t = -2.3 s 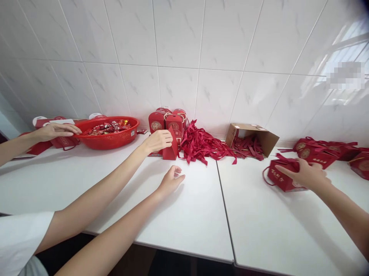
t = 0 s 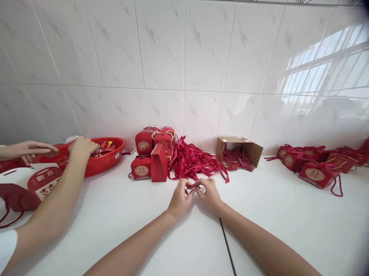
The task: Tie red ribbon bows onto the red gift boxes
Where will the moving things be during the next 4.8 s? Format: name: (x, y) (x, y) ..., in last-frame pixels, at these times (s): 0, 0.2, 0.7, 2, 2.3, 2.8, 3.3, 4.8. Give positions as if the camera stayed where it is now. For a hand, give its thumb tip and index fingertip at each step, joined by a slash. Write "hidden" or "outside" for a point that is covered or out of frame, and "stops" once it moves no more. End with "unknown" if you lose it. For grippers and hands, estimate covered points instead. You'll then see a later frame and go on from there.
tapered red gift box with window: (159, 163) (159, 163) (159, 163) (159, 163) (159, 159) (178, 151) (196, 169) (197, 162)
short dark red handle strap: (193, 186) (193, 186) (191, 187) (201, 198) (202, 198) (208, 153) hidden (217, 164)
left hand: (193, 190)/(191, 187) (191, 190)/(189, 186) (190, 189)/(189, 189) (197, 191)/(198, 196) (180, 169)/(173, 162) (171, 139)/(154, 122) (193, 148)/(190, 146) (201, 163)/(191, 165)
right hand: (198, 187)/(195, 187) (197, 187)/(196, 187) (193, 188)/(193, 188) (197, 194)/(195, 191) (200, 186)/(198, 183) (209, 148)/(208, 147) unknown

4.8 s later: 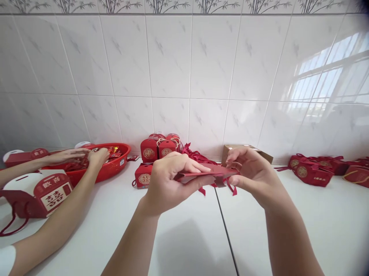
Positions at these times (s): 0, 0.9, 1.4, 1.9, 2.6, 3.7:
tapered red gift box with window: (205, 174) (213, 181) (224, 186) (226, 191) (216, 180) (220, 185)
short dark red handle strap: (228, 180) (256, 157) (245, 189) (241, 186) (241, 198) (251, 216)
left hand: (211, 178)/(201, 181) (212, 177)/(212, 175) (225, 191)/(228, 194) (223, 191)/(225, 190) (221, 185)/(223, 189) (232, 192)/(232, 196)
right hand: (226, 180)/(233, 166) (264, 155)/(269, 149) (235, 180)/(237, 173) (234, 181)/(236, 177) (241, 194)/(239, 190) (243, 195)/(247, 208)

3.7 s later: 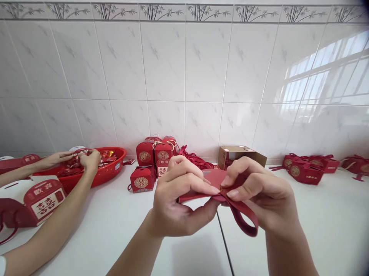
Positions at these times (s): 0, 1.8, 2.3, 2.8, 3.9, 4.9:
tapered red gift box with window: (212, 186) (274, 183) stops
short dark red handle strap: (243, 216) (284, 165) stops
red gift box with petal flaps: (142, 179) (151, 181) (180, 196) (190, 208) (197, 211) (196, 208)
long red satin ribbon: hidden (206, 183) (211, 169) hidden (228, 212) (224, 207)
left hand: (220, 192)/(219, 197) (158, 176)/(144, 173) (171, 198)/(176, 178) (178, 210)/(191, 188) unknown
right hand: (230, 196)/(232, 207) (208, 181)/(215, 183) (220, 160)/(218, 164) unknown

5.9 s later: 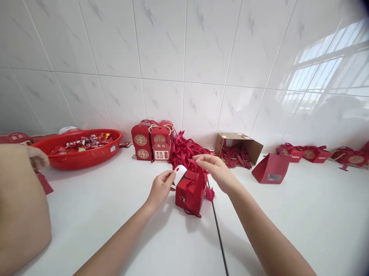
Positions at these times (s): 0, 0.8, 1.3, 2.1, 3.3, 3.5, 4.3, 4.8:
red gift box with petal flaps: (190, 192) (195, 203) stops
long red satin ribbon: (202, 180) (201, 200) (199, 198) (201, 184) (198, 187) stops
left hand: (177, 172)/(179, 176) (183, 186)/(181, 180) (181, 181)/(180, 189) (179, 174)/(177, 190) (186, 187)/(172, 191) (184, 189)/(173, 193) (181, 184)/(170, 191) (177, 184)/(171, 188)
right hand: (197, 161)/(199, 166) (186, 179)/(189, 186) (186, 175)/(187, 179) (214, 182)/(217, 184) (214, 185)/(225, 192) (214, 188)/(225, 195) (215, 183)/(218, 194) (218, 184)/(223, 183)

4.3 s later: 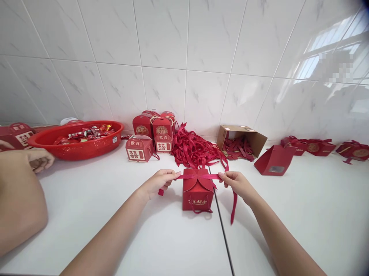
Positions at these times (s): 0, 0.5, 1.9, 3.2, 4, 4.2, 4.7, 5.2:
red gift box with petal flaps: (198, 191) (198, 191) (198, 191) (198, 191) (198, 191) (198, 191) (199, 192) (204, 199)
long red satin ribbon: (199, 176) (199, 176) (202, 171) (195, 148) (198, 175) (197, 176) (199, 178) (201, 181)
left hand: (184, 173)/(173, 180) (180, 174)/(173, 177) (177, 130)/(176, 128) (192, 140)/(194, 135) (142, 176)/(150, 170) (154, 180)/(155, 177) (192, 178)/(183, 180) (187, 190)/(188, 193)
right hand: (218, 173)/(220, 183) (221, 174)/(225, 173) (237, 130)/(233, 129) (208, 143)/(199, 143) (257, 169)/(260, 179) (244, 174)/(243, 176) (208, 176)/(209, 170) (220, 175)/(220, 185)

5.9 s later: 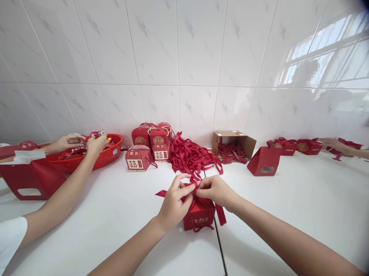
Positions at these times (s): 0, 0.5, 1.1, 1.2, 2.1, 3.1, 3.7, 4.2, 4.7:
red gift box with petal flaps: (199, 211) (200, 214) (198, 212) (196, 212) (207, 216) (360, 157) (360, 157) hidden hidden
long red satin ribbon: (195, 185) (197, 189) (195, 191) (194, 192) (201, 193) (364, 149) (364, 149) hidden hidden
long red satin ribbon: hidden hidden hidden hidden (198, 180) (198, 180) (198, 180) (198, 180) (194, 164)
left hand: (190, 190)/(200, 190) (194, 192)/(197, 196) (189, 187)/(184, 197) (186, 189)/(180, 198) (175, 184)/(174, 181) (176, 194)/(175, 190) (175, 196)/(174, 188) (169, 189)/(167, 182) (144, 161)/(124, 157)
right hand: (198, 193)/(201, 197) (203, 197)/(205, 199) (212, 192)/(215, 193) (214, 195)/(217, 196) (213, 225)/(197, 202) (252, 184)/(249, 177) (260, 173)/(266, 171) (214, 178)/(216, 182) (203, 160)/(200, 164)

